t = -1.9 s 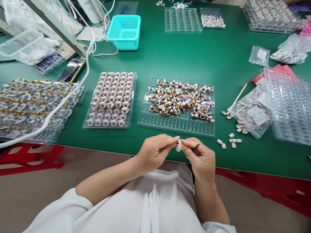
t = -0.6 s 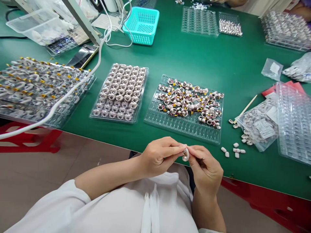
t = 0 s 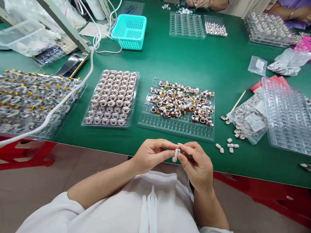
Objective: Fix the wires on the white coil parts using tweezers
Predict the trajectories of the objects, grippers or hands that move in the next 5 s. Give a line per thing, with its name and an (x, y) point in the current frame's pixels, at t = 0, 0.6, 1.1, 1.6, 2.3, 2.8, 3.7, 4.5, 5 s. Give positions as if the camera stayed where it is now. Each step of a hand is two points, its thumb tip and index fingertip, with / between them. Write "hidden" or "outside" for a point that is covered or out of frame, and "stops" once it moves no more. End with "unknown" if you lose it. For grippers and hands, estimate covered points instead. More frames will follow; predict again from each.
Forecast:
white coil part: (175, 155) (174, 159) (173, 160) (181, 163) (176, 164) (179, 151) (160, 151) (113, 109) (118, 109)
metal tweezers: hidden (189, 164) (185, 163) (188, 168) (193, 174) (184, 170) (170, 163) (180, 158) (175, 163)
left hand: (177, 153)/(178, 149) (179, 155)/(174, 153) (178, 157)/(173, 149) (180, 176)/(190, 148) (177, 170)/(186, 151) (176, 153)/(177, 152) (157, 151)/(157, 150) (116, 114)/(122, 111) (152, 111)/(155, 109)
right hand: (180, 156)/(178, 146) (178, 158)/(177, 154) (176, 162)/(172, 152) (179, 163)/(174, 157) (176, 163)/(172, 158) (179, 153)/(178, 145) (168, 157)/(162, 145) (176, 154)/(169, 148) (171, 157)/(164, 151)

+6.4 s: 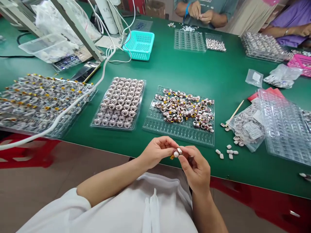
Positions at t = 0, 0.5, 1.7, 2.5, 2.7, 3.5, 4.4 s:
metal tweezers: (191, 159) (191, 158) (185, 155) (191, 157) (190, 160) (191, 156) (191, 159)
left hand: (180, 150)/(177, 148) (178, 157)/(181, 149) (174, 151)/(179, 148) (176, 151)/(178, 147) (176, 150)/(178, 147) (178, 151)/(180, 148) (179, 151)/(179, 149)

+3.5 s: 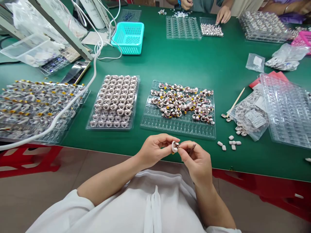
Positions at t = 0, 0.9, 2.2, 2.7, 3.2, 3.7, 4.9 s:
white coil part with wires and yellow tab: (175, 147) (175, 148) (174, 150) (179, 143) (177, 144) (176, 144) (175, 145)
metal tweezers: (192, 150) (192, 153) (185, 153) (187, 143) (184, 142) (184, 143) (183, 157)
left hand: (178, 146)/(179, 143) (178, 147)/(179, 145) (173, 154)/(176, 150) (177, 148)/(180, 142) (174, 147)/(176, 146) (173, 148)/(175, 147) (175, 150)/(173, 146)
right hand: (181, 149)/(179, 151) (181, 151)/(179, 148) (178, 154)/(176, 157) (179, 145)/(179, 148) (178, 145)/(177, 149) (177, 146)/(176, 150) (178, 154)/(174, 152)

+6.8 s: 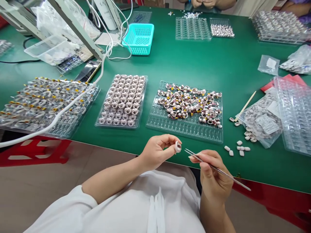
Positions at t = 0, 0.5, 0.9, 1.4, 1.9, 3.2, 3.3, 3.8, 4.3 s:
white coil part with wires and yellow tab: (178, 147) (177, 147) (177, 147) (177, 147) (178, 150) (182, 148) (182, 149) (181, 153) (181, 154)
metal tweezers: (217, 169) (210, 166) (208, 166) (207, 172) (206, 157) (196, 148) stops
left hand: (180, 148)/(180, 146) (180, 147)/(180, 145) (180, 147)/(180, 145) (181, 148)/(181, 145) (179, 149)/(181, 148) (181, 148)/(186, 142) (181, 149)/(186, 143) (182, 151)/(189, 149) (181, 153)/(188, 148)
right hand: (203, 163)/(202, 158) (198, 161)/(196, 156) (196, 161)/(194, 155) (193, 167)/(190, 162) (200, 157)/(195, 154) (183, 147)/(183, 146) (183, 148)/(183, 147) (183, 151)/(186, 151) (182, 152)/(185, 152)

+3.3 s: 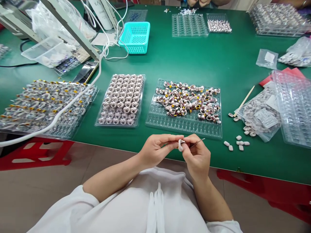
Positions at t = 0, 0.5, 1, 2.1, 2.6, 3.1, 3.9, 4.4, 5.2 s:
white coil part with wires and yellow tab: (181, 145) (181, 149) (180, 151) (181, 145) (183, 147) (180, 153) (183, 148) (183, 144) (185, 145)
metal tweezers: (195, 143) (198, 145) (195, 144) (196, 145) (198, 144) (192, 153) (199, 152) (189, 166) (241, 164)
left hand: (180, 145)/(185, 139) (181, 147)/(188, 145) (180, 149)/(187, 144) (179, 145)/(184, 142) (181, 147)/(186, 143) (179, 150)/(185, 149) (185, 148)/(184, 145) (186, 144)/(184, 142) (187, 146)/(186, 147)
right hand: (183, 144)/(182, 143) (182, 147)/(185, 147) (182, 148)/(184, 148) (184, 147)/(182, 148) (185, 147)/(185, 148) (183, 154)/(186, 149) (186, 150)/(186, 146) (186, 153)/(186, 147) (228, 156)/(225, 151)

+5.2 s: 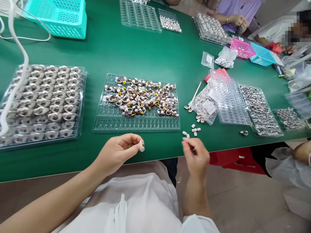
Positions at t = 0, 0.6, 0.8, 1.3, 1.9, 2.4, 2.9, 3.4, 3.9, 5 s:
white coil part with wires and yellow tab: (142, 146) (145, 146) (147, 149) (133, 159) (129, 155) (133, 152) (132, 149) (134, 150) (136, 150) (141, 147)
metal tweezers: (193, 148) (186, 131) (182, 142) (162, 163) (147, 166) (159, 160) (164, 157) (160, 153) (161, 153) (161, 148)
small white oval cap: (185, 133) (176, 137) (172, 138) (145, 147) (140, 145) (142, 146) (141, 150) (137, 149) (138, 147) (141, 144)
left hand: (145, 146)/(143, 147) (146, 145)/(146, 147) (148, 148)/(148, 147) (136, 157)/(137, 155) (131, 153)/(132, 150) (133, 149)/(136, 147) (135, 147)/(136, 147) (136, 147)/(137, 147) (135, 148)/(138, 145) (135, 149)/(144, 141)
right hand: (183, 144)/(181, 141) (185, 133)/(183, 131) (174, 141)/(173, 136) (148, 150)/(147, 145) (143, 149)/(138, 145) (145, 149)/(144, 146) (145, 152)/(144, 150) (142, 151)/(140, 148) (142, 150)/(141, 147) (144, 145)/(141, 140)

